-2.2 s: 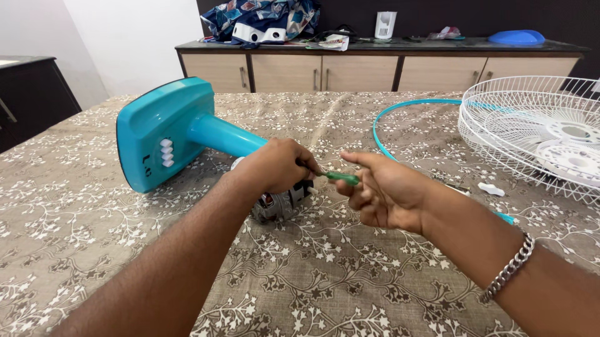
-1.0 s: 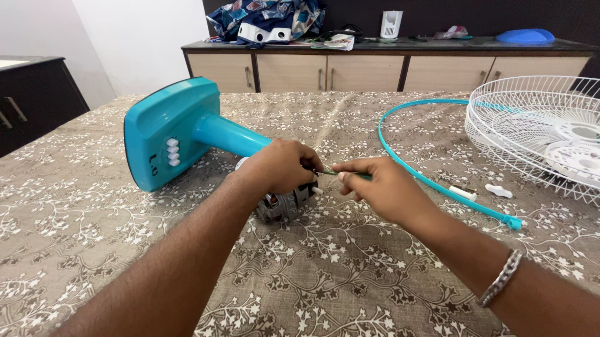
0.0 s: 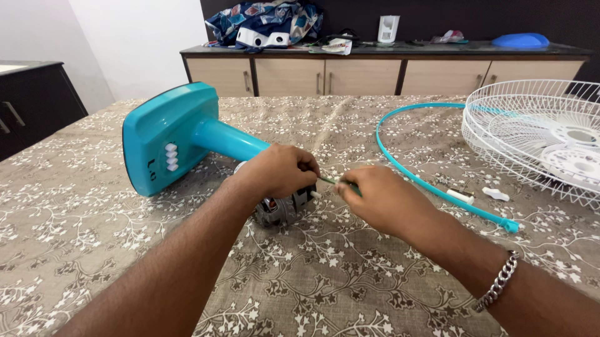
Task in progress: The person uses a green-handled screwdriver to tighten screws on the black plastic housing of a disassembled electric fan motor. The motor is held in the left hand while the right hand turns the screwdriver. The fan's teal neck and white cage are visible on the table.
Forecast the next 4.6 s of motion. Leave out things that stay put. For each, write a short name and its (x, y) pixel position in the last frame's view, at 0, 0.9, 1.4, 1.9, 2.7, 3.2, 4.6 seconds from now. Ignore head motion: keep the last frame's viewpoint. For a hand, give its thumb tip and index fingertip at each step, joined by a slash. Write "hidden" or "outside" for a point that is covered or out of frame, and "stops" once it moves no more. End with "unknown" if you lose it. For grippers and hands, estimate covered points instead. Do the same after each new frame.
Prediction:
green-handled screwdriver: (345, 185) (345, 181) (346, 192) (342, 178) (339, 185) (338, 184) (357, 188)
left hand: (312, 179)/(314, 174) (314, 180)/(315, 172) (315, 182)/(319, 173) (301, 174)/(316, 159) (300, 176)/(312, 163) (302, 175)/(311, 159) (314, 179)/(313, 151)
right hand: (338, 188)/(345, 190) (339, 183)/(342, 181) (338, 208)/(359, 209) (349, 182)/(344, 188) (345, 186)/(340, 192) (346, 185)/(340, 191) (353, 180)/(349, 177)

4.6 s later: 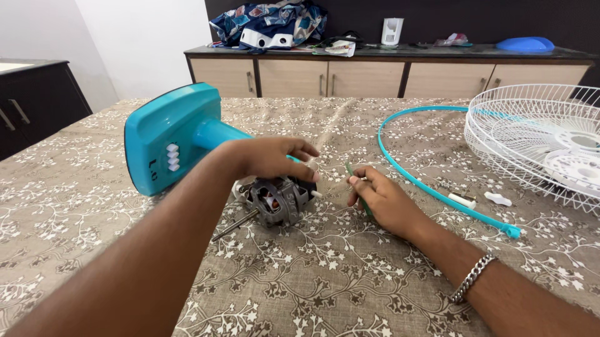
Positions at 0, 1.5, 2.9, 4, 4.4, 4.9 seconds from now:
green-handled screwdriver: (357, 189) (329, 222) (320, 203) (330, 214) stops
electric fan motor with teal stand: (278, 198) (277, 186) stops
left hand: (315, 180)/(314, 152) (284, 217)/(277, 165) (290, 216)/(278, 166) stops
right hand: (353, 181)/(350, 178) (321, 202)/(313, 219) (311, 204)/(306, 197) (322, 194)/(306, 204) stops

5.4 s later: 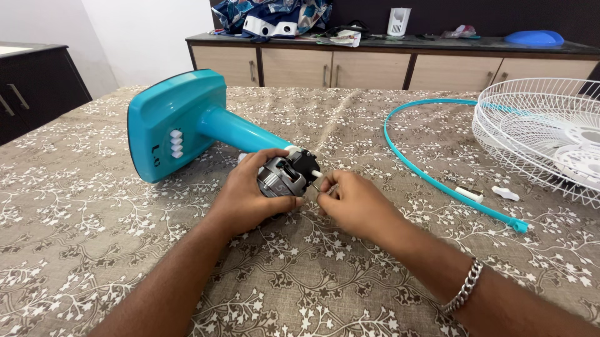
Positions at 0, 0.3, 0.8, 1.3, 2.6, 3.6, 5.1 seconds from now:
green-handled screwdriver: (321, 192) (321, 189) (330, 189) (329, 180) (361, 145) (348, 171) (321, 157)
electric fan motor with teal stand: (285, 175) (286, 175) (285, 175) (286, 175) (274, 162) stops
left hand: (298, 206)/(284, 155) (298, 205)/(284, 153) (298, 205)/(283, 154) (299, 205)/(284, 155) (289, 178)/(265, 138) (297, 186)/(270, 142) (292, 181)/(269, 141)
right hand: (325, 200)/(327, 198) (328, 194)/(324, 194) (329, 195)/(326, 187) (334, 183)/(339, 191) (349, 141)/(357, 145) (331, 168)/(346, 170) (329, 169)/(324, 146)

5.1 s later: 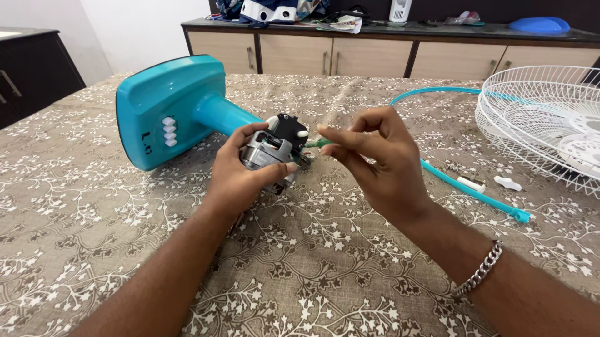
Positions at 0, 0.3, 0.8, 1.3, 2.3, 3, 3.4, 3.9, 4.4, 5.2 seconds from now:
right hand: (329, 156)/(324, 132) (330, 153)/(325, 132) (322, 167)/(321, 144) (326, 155)/(321, 132) (326, 156)/(322, 138) (326, 156)/(322, 137) (325, 159)/(321, 142) (330, 156)/(326, 135) (338, 155)/(332, 134) (334, 154)/(333, 131)

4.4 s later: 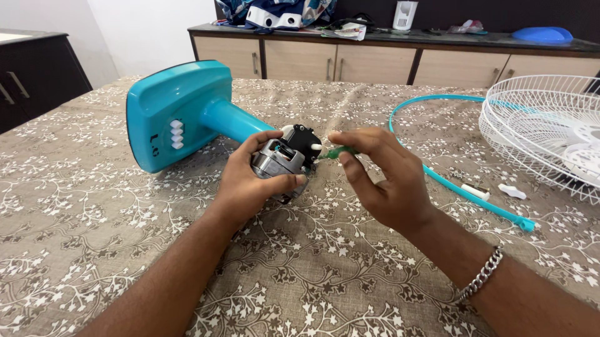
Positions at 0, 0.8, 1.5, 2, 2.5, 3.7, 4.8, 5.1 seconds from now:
right hand: (343, 161)/(338, 141) (340, 161)/(339, 138) (334, 169)/(330, 146) (337, 161)/(331, 137) (339, 166)/(337, 139) (339, 165)/(337, 136) (333, 172)/(328, 144) (334, 177)/(334, 146)

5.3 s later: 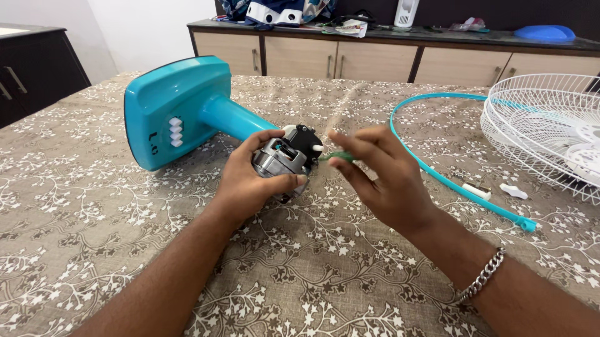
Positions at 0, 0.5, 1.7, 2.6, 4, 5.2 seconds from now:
green-handled screwdriver: (336, 156) (338, 158) (339, 152) (336, 265) (340, 129) (320, 123)
electric fan motor with teal stand: (285, 158) (284, 158) (284, 159) (269, 147) (298, 184) (295, 185)
left hand: (302, 183)/(283, 136) (300, 182)/(282, 136) (300, 182)/(282, 136) (277, 158)/(262, 120) (315, 200)/(308, 149) (317, 192)/(305, 153)
right hand: (334, 166)/(329, 135) (337, 167)/(330, 136) (340, 164)/(336, 137) (341, 261)/(322, 244) (350, 83)/(333, 94) (307, 119)/(308, 108)

